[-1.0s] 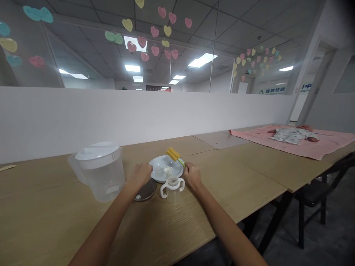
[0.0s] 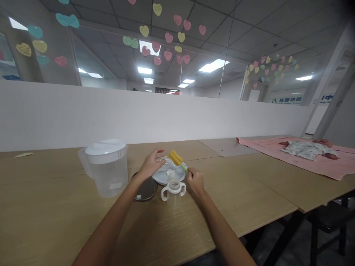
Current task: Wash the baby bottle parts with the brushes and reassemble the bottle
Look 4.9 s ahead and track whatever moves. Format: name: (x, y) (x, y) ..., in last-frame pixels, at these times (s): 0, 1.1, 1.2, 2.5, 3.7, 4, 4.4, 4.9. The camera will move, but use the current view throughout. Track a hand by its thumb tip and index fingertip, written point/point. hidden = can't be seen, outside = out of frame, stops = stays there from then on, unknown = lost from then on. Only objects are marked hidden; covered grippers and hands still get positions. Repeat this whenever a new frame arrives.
yellow sponge brush with green handle: (180, 162) (185, 162) (184, 162) (189, 157) (178, 167) (179, 171) (181, 169) (180, 172)
clear dome bottle cap: (162, 158) (144, 166) (146, 169) (146, 175) hidden hidden hidden hidden
clear silicone nipple: hidden hidden hidden (171, 175) (143, 188) (149, 189) stops
left hand: (165, 160)/(165, 152) (146, 170)/(151, 156) (146, 176)/(150, 167) (171, 177)/(172, 180) (139, 184)/(144, 182) (144, 183)/(148, 183) (151, 190)/(149, 189) (145, 187)/(149, 182)
right hand: (191, 173)/(185, 173) (196, 172)/(192, 175) (196, 173)/(192, 176) (191, 168)/(190, 161) (185, 169)/(189, 177) (185, 170)/(192, 176) (188, 170)/(191, 173) (192, 172)/(189, 171)

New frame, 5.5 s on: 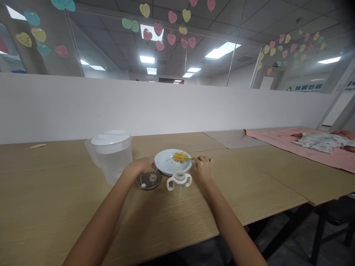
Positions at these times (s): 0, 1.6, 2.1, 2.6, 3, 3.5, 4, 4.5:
yellow sponge brush with green handle: (186, 158) (180, 165) (181, 161) (184, 156) (187, 153) (188, 150) (186, 153) (185, 154)
white screw collar ring: hidden (164, 161) (166, 161) (171, 152) (166, 152) (170, 154) (152, 167) (152, 175)
left hand: (155, 172)/(156, 168) (159, 164)/(163, 164) (170, 167)/(170, 149) (174, 157)/(173, 149) (169, 157)/(170, 145) (171, 159)/(173, 142) (153, 171)/(152, 167) (154, 174)/(153, 171)
right hand: (197, 162)/(192, 159) (195, 164)/(188, 166) (196, 162)/(190, 163) (198, 160)/(192, 160) (201, 159)/(195, 158) stops

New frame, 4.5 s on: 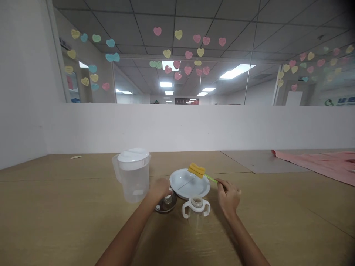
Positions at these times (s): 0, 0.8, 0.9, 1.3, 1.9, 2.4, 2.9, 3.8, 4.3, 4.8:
left hand: (171, 194)/(169, 190) (170, 199)/(168, 194) (169, 197)/(167, 193) (172, 197)/(169, 194) (175, 195)/(172, 190) (172, 192)/(169, 190) (168, 188)/(167, 190) (168, 192)/(169, 191) (167, 194)/(169, 193) (205, 213)/(201, 201)

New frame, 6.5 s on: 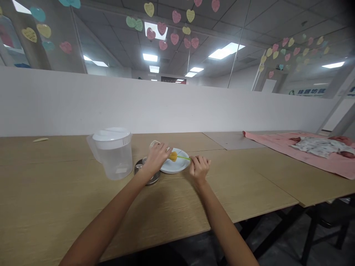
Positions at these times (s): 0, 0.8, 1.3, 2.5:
yellow sponge brush with green handle: (178, 157) (186, 156) (190, 156) hidden
clear baby bottle with white handles: (161, 151) (185, 170) (181, 183) (174, 184)
left hand: (165, 153)/(172, 150) (192, 174)/(188, 160) (188, 186)/(189, 168) (170, 164)/(166, 169)

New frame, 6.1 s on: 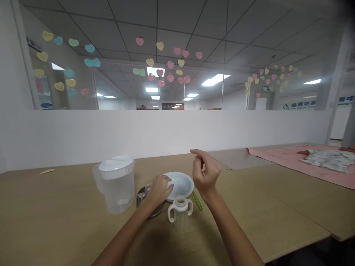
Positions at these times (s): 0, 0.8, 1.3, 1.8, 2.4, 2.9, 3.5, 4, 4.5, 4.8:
bottle straw with white weight ball: (141, 199) (141, 199) (146, 207) (159, 172) (168, 177) (170, 175) (171, 172) (172, 174) (174, 174) (176, 174)
thin wire straw brush: (187, 153) (181, 174) hidden hidden hidden hidden hidden (183, 175) (186, 168) (188, 167)
right hand: (198, 160)/(190, 155) (185, 170)/(185, 168) (188, 170)/(191, 165) (194, 166)/(195, 164) (191, 166)/(190, 167) (190, 167)/(189, 167) (190, 168)/(189, 166) (186, 171)/(184, 171) (182, 172)/(178, 171) (181, 172)/(177, 172)

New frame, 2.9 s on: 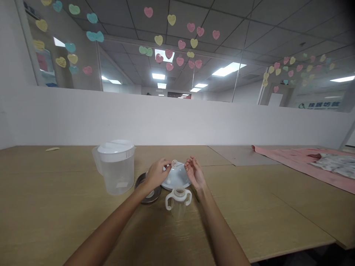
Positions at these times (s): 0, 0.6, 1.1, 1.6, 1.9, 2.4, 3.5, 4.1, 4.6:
bottle straw with white weight ball: (171, 165) (171, 162) (172, 164) (175, 164) (177, 164) (174, 168) (164, 171) (169, 169) (174, 170)
thin wire straw brush: hidden hidden (184, 166) (188, 160) (189, 158) (184, 156) (177, 165) (180, 164) (186, 161)
left hand: (170, 166)/(175, 165) (169, 164)/(176, 162) (168, 167)/(174, 166) (171, 168)/(177, 170) (175, 167)/(180, 168) (178, 170)/(182, 171) (178, 168)/(182, 169) (180, 168)/(183, 170) (180, 170)/(185, 173)
right hand: (192, 159)/(191, 158) (192, 160)/(191, 158) (188, 162)/(185, 162) (183, 163)/(179, 162) (182, 163)/(178, 163) (181, 161)/(178, 160) (176, 167)/(176, 169) (180, 164)/(178, 165) (186, 162)/(186, 161)

